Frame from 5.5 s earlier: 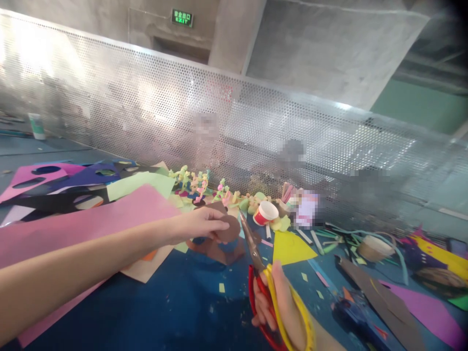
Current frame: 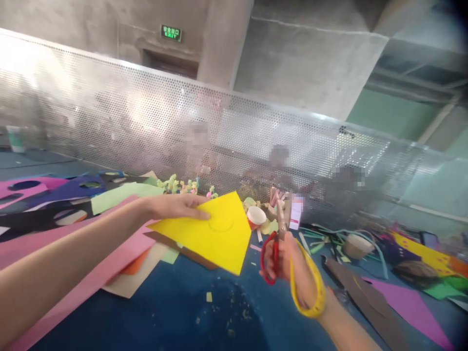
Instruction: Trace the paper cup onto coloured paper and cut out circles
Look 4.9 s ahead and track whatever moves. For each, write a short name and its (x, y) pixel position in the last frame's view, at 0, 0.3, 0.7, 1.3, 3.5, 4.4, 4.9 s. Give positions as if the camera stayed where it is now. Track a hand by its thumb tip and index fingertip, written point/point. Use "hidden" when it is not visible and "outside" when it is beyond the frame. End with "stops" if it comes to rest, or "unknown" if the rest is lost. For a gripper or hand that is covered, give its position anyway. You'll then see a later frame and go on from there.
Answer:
red and yellow scissors: (282, 239) (282, 243) (297, 256) (258, 255) (265, 257) stops
yellow paper sheet: (214, 232) (224, 267) (244, 227) (226, 205) (231, 213) (231, 211) (228, 208)
left hand: (212, 218)/(222, 218) (225, 228)/(232, 236) (238, 228)/(248, 227) (229, 212)/(232, 210) (235, 223)/(240, 220) (235, 220)/(239, 215) (230, 216)/(236, 214)
right hand: (284, 232)/(270, 259) (256, 250)/(251, 244) (266, 243)/(271, 243) (261, 251)/(255, 282) (276, 254)/(264, 291) (272, 253)/(271, 293) (270, 250)/(272, 288)

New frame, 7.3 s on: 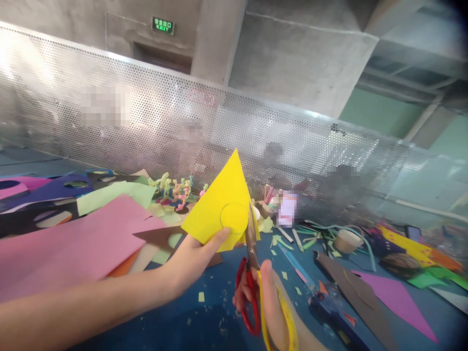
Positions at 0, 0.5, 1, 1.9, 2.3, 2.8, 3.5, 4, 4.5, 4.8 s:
red and yellow scissors: hidden hidden (257, 261) (257, 258) (257, 257) (245, 270) (250, 270) (252, 265) (254, 263) (254, 261)
yellow paper sheet: (224, 206) (224, 204) (224, 200) (225, 193) (231, 189) (224, 198) (230, 202) (233, 199) (235, 198) (241, 198)
left hand: (229, 228)/(231, 217) (229, 226)/(235, 221) (225, 219)/(230, 213) (220, 209)/(223, 200) (218, 203)/(227, 200) (226, 220)/(228, 225) (231, 229)/(233, 236) (228, 223)/(229, 228) (227, 219)/(228, 221) (223, 211)/(226, 213)

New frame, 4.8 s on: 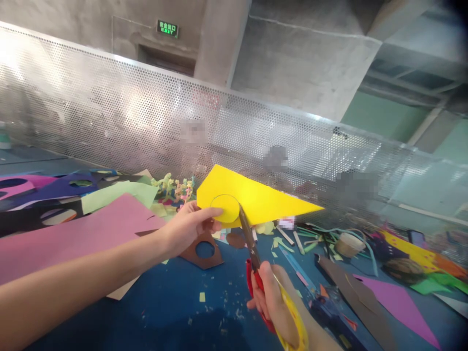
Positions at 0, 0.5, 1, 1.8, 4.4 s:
red and yellow scissors: (255, 262) (247, 270) (248, 269) (252, 268) (250, 272)
yellow paper sheet: (244, 199) (237, 209) (240, 214) (240, 214) (246, 221)
left hand: (225, 212)/(228, 213) (233, 223)/(230, 229) (236, 229)/(231, 233) (232, 227)/(227, 233) (233, 219)/(230, 236)
right hand: (258, 255)/(263, 295) (257, 265)/(249, 313) (255, 268)/(251, 310) (256, 266)/(266, 298) (259, 268)/(252, 303)

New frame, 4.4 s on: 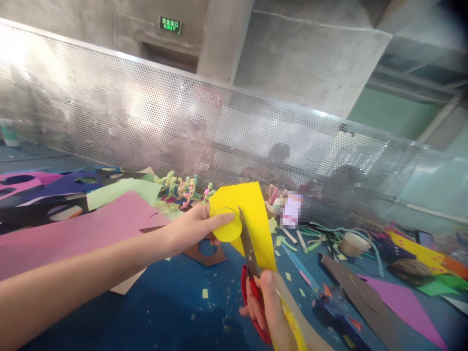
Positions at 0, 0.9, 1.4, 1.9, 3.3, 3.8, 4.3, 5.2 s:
yellow paper sheet: (249, 218) (244, 221) (243, 220) (245, 227) (236, 230) (234, 232) (236, 235) (230, 234)
yellow paper circle: (227, 225) (220, 222) (221, 219) (224, 226) (216, 221) (218, 220) (221, 225) (214, 223)
left hand: (236, 216)/(234, 233) (231, 216)/(226, 231) (235, 215)/(231, 230) (236, 221)/(232, 235) (229, 220)/(229, 227) (233, 216)/(228, 226) (236, 223)/(231, 231) (231, 222)/(229, 231)

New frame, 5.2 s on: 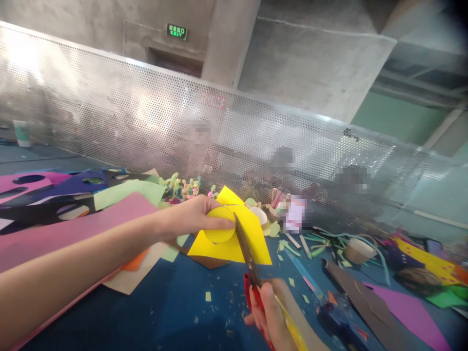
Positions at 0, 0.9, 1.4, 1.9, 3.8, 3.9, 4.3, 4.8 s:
red and yellow scissors: (254, 276) (254, 273) (257, 274) hidden (265, 259) (274, 253) (283, 252) (281, 253)
yellow paper sheet: (234, 237) (236, 242) (236, 242) (235, 241) (221, 264) stops
yellow paper circle: (219, 225) (226, 229) (226, 229) (223, 228) (218, 225) (217, 221) (185, 239) (185, 239)
left hand: (236, 225)/(233, 233) (240, 230)/(238, 235) (238, 230)/(240, 235) (237, 229)/(235, 235) (228, 224)/(225, 233) (224, 217)/(223, 227) (225, 242)/(229, 242) (223, 246)/(231, 240)
right hand: (265, 278)/(257, 297) (264, 278)/(258, 319) (270, 279)/(258, 309) unknown

